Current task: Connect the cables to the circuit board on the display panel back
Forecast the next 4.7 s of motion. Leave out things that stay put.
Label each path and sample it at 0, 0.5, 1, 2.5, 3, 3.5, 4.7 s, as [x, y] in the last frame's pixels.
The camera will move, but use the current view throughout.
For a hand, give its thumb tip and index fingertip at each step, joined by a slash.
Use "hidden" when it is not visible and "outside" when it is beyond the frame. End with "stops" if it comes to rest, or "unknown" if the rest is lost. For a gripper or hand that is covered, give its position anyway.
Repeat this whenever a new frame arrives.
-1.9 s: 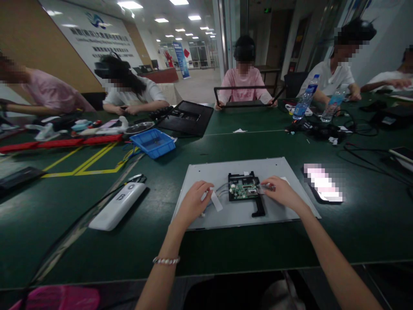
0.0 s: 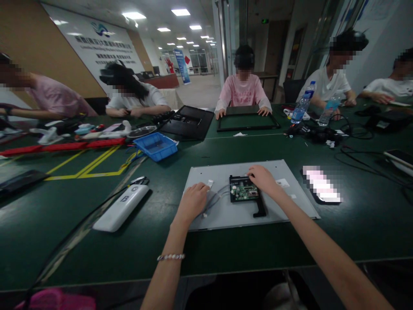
small white tape piece: [249, 176] [264, 174] [265, 173] hidden hidden hidden hidden
left hand: [206, 193]/[210, 192] [211, 194]/[212, 193] [229, 186]/[227, 168] [238, 201]/[233, 172] stops
right hand: [251, 176]/[247, 177] [269, 175]/[265, 175] [271, 175]/[267, 172] [246, 170]/[244, 172] [237, 176]/[235, 178] [238, 176]/[234, 178] [240, 177]/[235, 177]

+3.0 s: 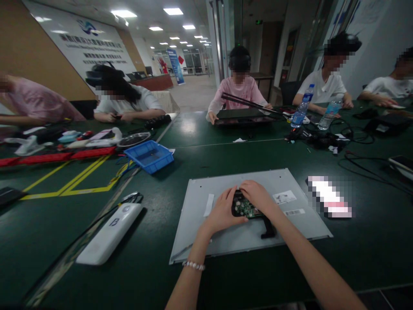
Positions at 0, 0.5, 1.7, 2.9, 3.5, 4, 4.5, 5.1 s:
short white tape piece: hidden hidden hidden [285, 200] [272, 204] [270, 206] [270, 206] [273, 210]
left hand: [246, 221]/[238, 187] [247, 221]/[239, 187] [249, 222]/[237, 185] [250, 222]/[241, 187] [263, 221]/[269, 199] [265, 221]/[273, 209] [264, 220]/[273, 209] [215, 199]/[222, 190]
right hand: [243, 190]/[240, 192] [244, 190]/[240, 192] [247, 191]/[241, 191] [288, 200]/[285, 196] [277, 204]/[273, 202] [271, 205]/[268, 204] [274, 206]/[270, 206] [278, 197]/[274, 197]

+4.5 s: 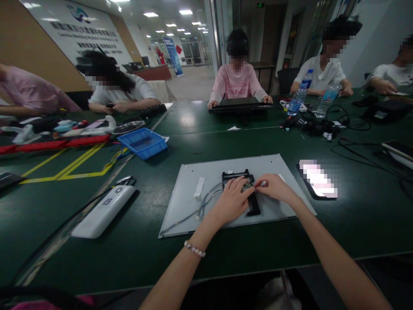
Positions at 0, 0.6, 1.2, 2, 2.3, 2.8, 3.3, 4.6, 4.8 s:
long white tape strip: [199, 187] [200, 186] [198, 187] [209, 204] [206, 200] [209, 204] [211, 208] [203, 193] [199, 190]
short white tape piece: [254, 188] [256, 191] [256, 191] [256, 191] [256, 191] [256, 191] [256, 191] [257, 187] [273, 180]
left hand: [247, 200]/[256, 190] [201, 182]/[208, 173] [195, 179]/[196, 180] [203, 195]/[206, 191] [198, 193]/[202, 186] [206, 201]/[210, 197] [205, 199]/[210, 192] [200, 205]/[205, 202] [194, 200]/[200, 196]
right hand: [258, 188]/[255, 188] [262, 179]/[259, 180] [260, 175]/[255, 172] [216, 217]/[208, 207] [210, 232]/[207, 219] [209, 248]/[207, 218] [211, 274]/[209, 226] [263, 183]/[263, 186] [272, 179]/[272, 179]

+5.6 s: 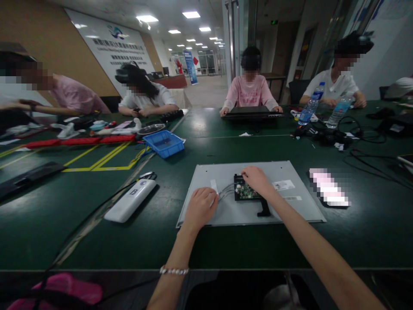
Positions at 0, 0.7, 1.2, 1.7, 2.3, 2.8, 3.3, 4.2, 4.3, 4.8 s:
small white tape piece: [243, 175] [272, 174] stops
left hand: [217, 196]/[219, 198] [217, 197]/[220, 197] [243, 183]/[243, 168] [243, 202]/[244, 172] [244, 202]/[242, 171] [245, 203]/[242, 173] [214, 175]/[217, 170] [212, 180]/[216, 176] [213, 179]/[217, 177] [214, 181]/[216, 180]
right hand: [241, 180]/[241, 173] [280, 175]/[272, 172] [274, 175]/[270, 172] [271, 177]/[267, 171] [271, 177]/[269, 173] stops

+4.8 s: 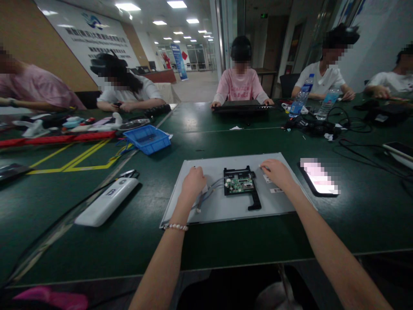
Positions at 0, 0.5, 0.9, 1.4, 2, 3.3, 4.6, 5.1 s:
long white tape strip: [205, 187] [202, 184] [199, 180] [199, 180] [199, 180] [199, 180] [199, 180] [202, 185]
small white tape piece: [260, 166] [260, 167] [260, 168] [258, 163] [240, 169] stops
left hand: [201, 177]/[203, 177] [212, 174]/[215, 164] [234, 192]/[230, 164] [234, 196]/[232, 165] [235, 197]/[232, 166] [235, 196]/[232, 165] [256, 196]/[257, 188] [228, 170]/[232, 164]
right hand: [264, 168]/[260, 168] [264, 169]/[259, 168] [262, 170]/[259, 168] [259, 163]/[256, 163] [243, 170]/[239, 171] [273, 175]/[270, 173] [259, 184]/[255, 182] [261, 178]/[258, 177]

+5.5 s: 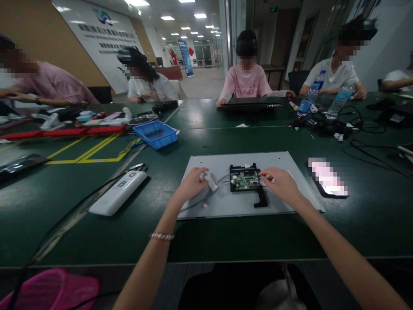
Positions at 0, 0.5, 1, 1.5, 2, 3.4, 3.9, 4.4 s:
long white tape strip: [211, 182] [204, 181] [204, 180] stops
left hand: [207, 180]/[210, 171] [199, 171]/[203, 172] [201, 173]/[204, 167] [207, 173]/[212, 168] [247, 168]/[246, 165] [239, 184]/[237, 156] [238, 191]/[235, 162] [239, 191]/[236, 163]
right hand: [265, 177]/[259, 176] [271, 174]/[265, 172] [278, 173]/[273, 170] [266, 184]/[262, 181] [279, 174]/[277, 174] [280, 169]/[276, 168] [253, 163]/[252, 161] [251, 157]/[250, 159]

